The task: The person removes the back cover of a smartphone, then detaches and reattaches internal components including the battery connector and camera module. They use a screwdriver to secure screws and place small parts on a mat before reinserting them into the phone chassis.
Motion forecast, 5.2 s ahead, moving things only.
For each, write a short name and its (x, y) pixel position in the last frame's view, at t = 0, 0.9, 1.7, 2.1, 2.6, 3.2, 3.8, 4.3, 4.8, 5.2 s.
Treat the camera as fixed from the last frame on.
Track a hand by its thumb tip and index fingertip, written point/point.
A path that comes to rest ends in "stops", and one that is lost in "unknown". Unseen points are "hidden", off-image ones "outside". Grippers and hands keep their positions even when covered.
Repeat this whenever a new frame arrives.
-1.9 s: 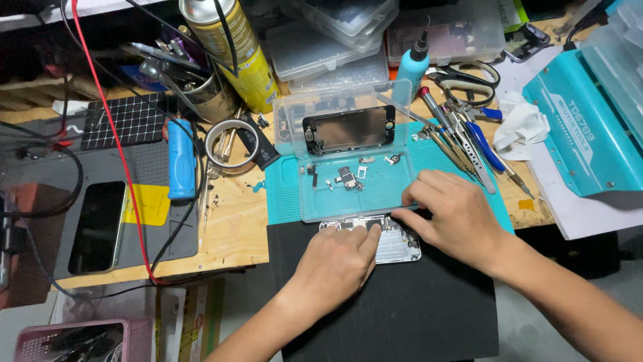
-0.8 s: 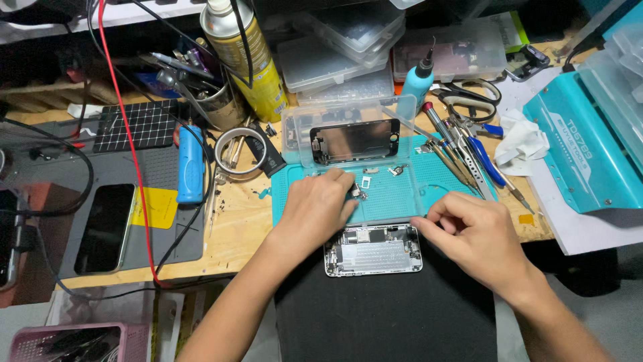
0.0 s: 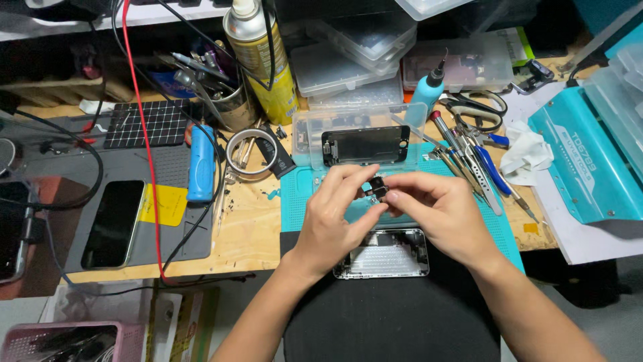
open silver smartphone chassis: (381, 253) (381, 253) (381, 253) (381, 253) (381, 253) (381, 253) (379, 255) (385, 259) (387, 262) (358, 240)
small black phone module with flex cable: (377, 188) (375, 189) (373, 196) (362, 190) (370, 207) (383, 216) (429, 201) (428, 205) (430, 200) (449, 189)
left hand: (384, 205)/(375, 164) (362, 200)/(366, 193) (363, 207)/(361, 190) (350, 201)/(345, 185) (361, 215)/(358, 196) (380, 221)/(378, 210) (391, 288)/(387, 237) (390, 290)/(384, 250) (396, 290)/(381, 238) (381, 246)/(355, 197)
right hand: (394, 197)/(385, 184) (398, 183)/(383, 179) (392, 183)/(385, 186) (389, 187)/(380, 174) (391, 212)/(393, 202) (395, 220)/(399, 209) (441, 205)/(436, 185) (443, 206)/(433, 190) (446, 198)/(444, 180) (457, 198)/(463, 182)

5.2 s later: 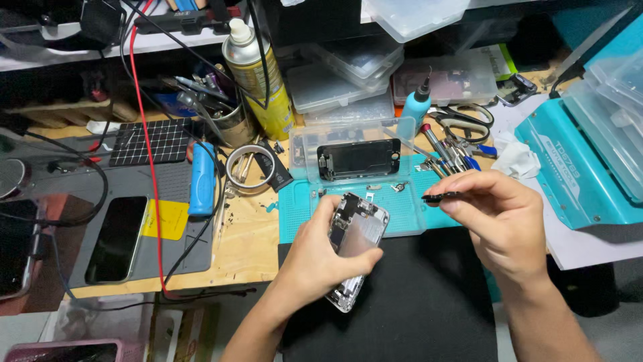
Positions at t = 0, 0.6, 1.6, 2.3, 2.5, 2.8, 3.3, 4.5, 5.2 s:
open silver smartphone chassis: (354, 249) (384, 231) (391, 232) stops
small black phone module with flex cable: (440, 198) (435, 193) (421, 198) (407, 193) (406, 197) (373, 203) stops
left hand: (377, 255)/(351, 208) (365, 218)/(367, 190) (379, 223)/(376, 190) (378, 224)/(374, 185) (377, 224)/(371, 184) (377, 222)/(367, 184) (367, 221)/(373, 191) (364, 215)/(373, 188) (365, 217)/(372, 185)
right hand: (449, 207)/(454, 191) (449, 195)/(450, 180) (431, 213)/(435, 200) (423, 206)/(425, 199) (420, 207)/(423, 201) (397, 216)/(406, 207) (385, 215)/(389, 208) (378, 224)/(383, 213) (386, 225)/(380, 210)

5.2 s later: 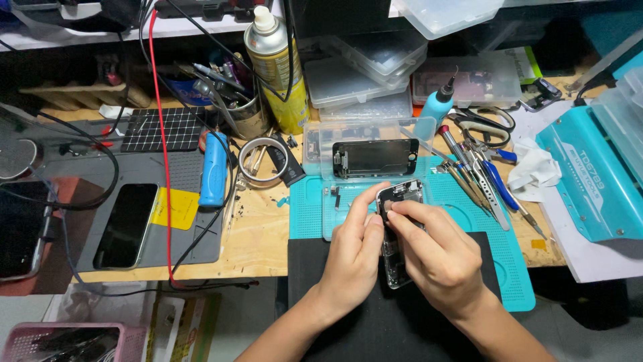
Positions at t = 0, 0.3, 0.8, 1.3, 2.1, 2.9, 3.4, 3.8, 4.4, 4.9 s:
open silver smartphone chassis: (402, 235) (402, 238) (397, 243) (392, 241) (388, 265) (383, 250) (388, 171) (356, 202) (354, 214) (349, 225)
small black phone module with flex cable: (388, 205) (387, 206) (378, 206) (371, 209) hidden hidden hidden hidden hidden hidden
left hand: (377, 217)/(386, 185) (376, 218)/(386, 189) (376, 212)/(383, 199) (371, 210)/(376, 202) (385, 232)/(381, 201) (380, 215)/(380, 220) (381, 216)/(361, 170) (387, 216)/(388, 208) (391, 227)/(396, 225) (386, 232)/(391, 222)
right hand: (399, 227)/(394, 211) (398, 226)/(390, 207) (390, 229)/(387, 211) (390, 225)/(398, 218) (392, 225)/(390, 193) (406, 219)/(400, 192) (444, 188)/(446, 177) (410, 214)/(413, 205) (402, 220)/(396, 214) (399, 226)/(394, 218)

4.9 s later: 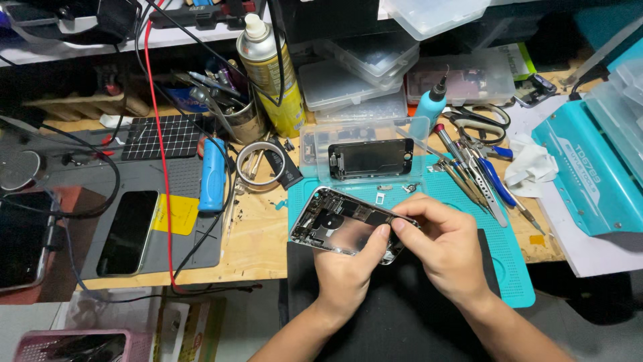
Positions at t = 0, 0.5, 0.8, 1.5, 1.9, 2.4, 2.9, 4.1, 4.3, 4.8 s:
open silver smartphone chassis: (348, 225) (343, 227) (345, 225) (350, 214) (350, 214) (351, 217) (393, 220) (403, 236) (406, 229) (406, 228)
left hand: (385, 231)/(389, 221) (383, 232)/(384, 223) (383, 231)/(383, 224) (384, 220)/(382, 213) (380, 217)/(370, 191) (380, 220)/(370, 192) (367, 213)/(332, 168) (386, 222)/(384, 213) (389, 220)/(386, 210) (383, 218)/(382, 215)
right hand: (398, 225)/(392, 217) (393, 231)/(387, 226) (392, 231)/(393, 231) (395, 217)/(393, 222) (389, 212)/(385, 213) (389, 214)/(387, 215) (419, 211)/(416, 212) (409, 214)/(406, 182) (399, 216)/(402, 178) (393, 220)/(403, 178)

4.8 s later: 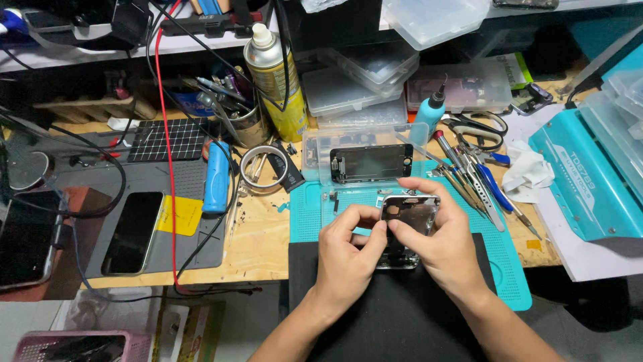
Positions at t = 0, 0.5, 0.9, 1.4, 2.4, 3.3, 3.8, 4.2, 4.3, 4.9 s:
open silver smartphone chassis: (405, 232) (403, 236) (401, 236) (402, 236) (383, 256) (381, 266) (386, 266) stops
brass-handled precision screwdriver: (461, 187) (461, 187) (461, 187) (461, 187) (461, 187) (461, 187) (456, 185) (469, 160) (471, 167) (463, 186)
left hand: (383, 222)/(382, 219) (380, 224)/(381, 222) (380, 219)/(380, 217) (383, 224)/(379, 220) (385, 228)/(388, 221) (409, 302)/(407, 269) (376, 198)/(377, 187) (356, 204)/(357, 194) (363, 208)/(363, 199) (372, 210)/(381, 205)
right hand: (393, 224)/(402, 183) (389, 225)/(402, 188) (388, 221)/(400, 185) (388, 222)/(400, 184) (413, 222)/(402, 209) (507, 196)/(508, 188) (451, 193)/(462, 193) (471, 169)/(477, 172) (479, 167)/(477, 171) (473, 183)/(465, 177)

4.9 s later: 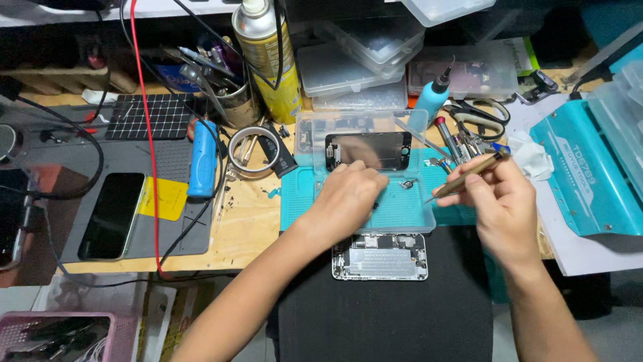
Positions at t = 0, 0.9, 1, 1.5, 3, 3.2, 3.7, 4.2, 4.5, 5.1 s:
brass-handled precision screwdriver: (465, 178) (447, 181) (446, 183) (432, 188) (418, 187) (416, 188) (415, 188) (417, 188) (419, 187) (431, 175)
left hand: (366, 197)/(376, 192) (376, 194)/(377, 192) (373, 194)/(375, 192) (371, 196)/(374, 193) (387, 194)/(384, 190) (384, 195)/(383, 191) (383, 196)/(381, 195) (387, 205)/(382, 204) (384, 195)/(387, 197) (384, 195)/(389, 195)
right hand: (471, 174)/(463, 167) (450, 181)/(443, 176) (448, 185)/(440, 179) (435, 187)/(428, 183) (396, 199)/(395, 190) (396, 197)/(396, 194) (395, 197)/(399, 197) (399, 194)/(401, 199) (403, 190)/(399, 195) (418, 181)/(410, 193)

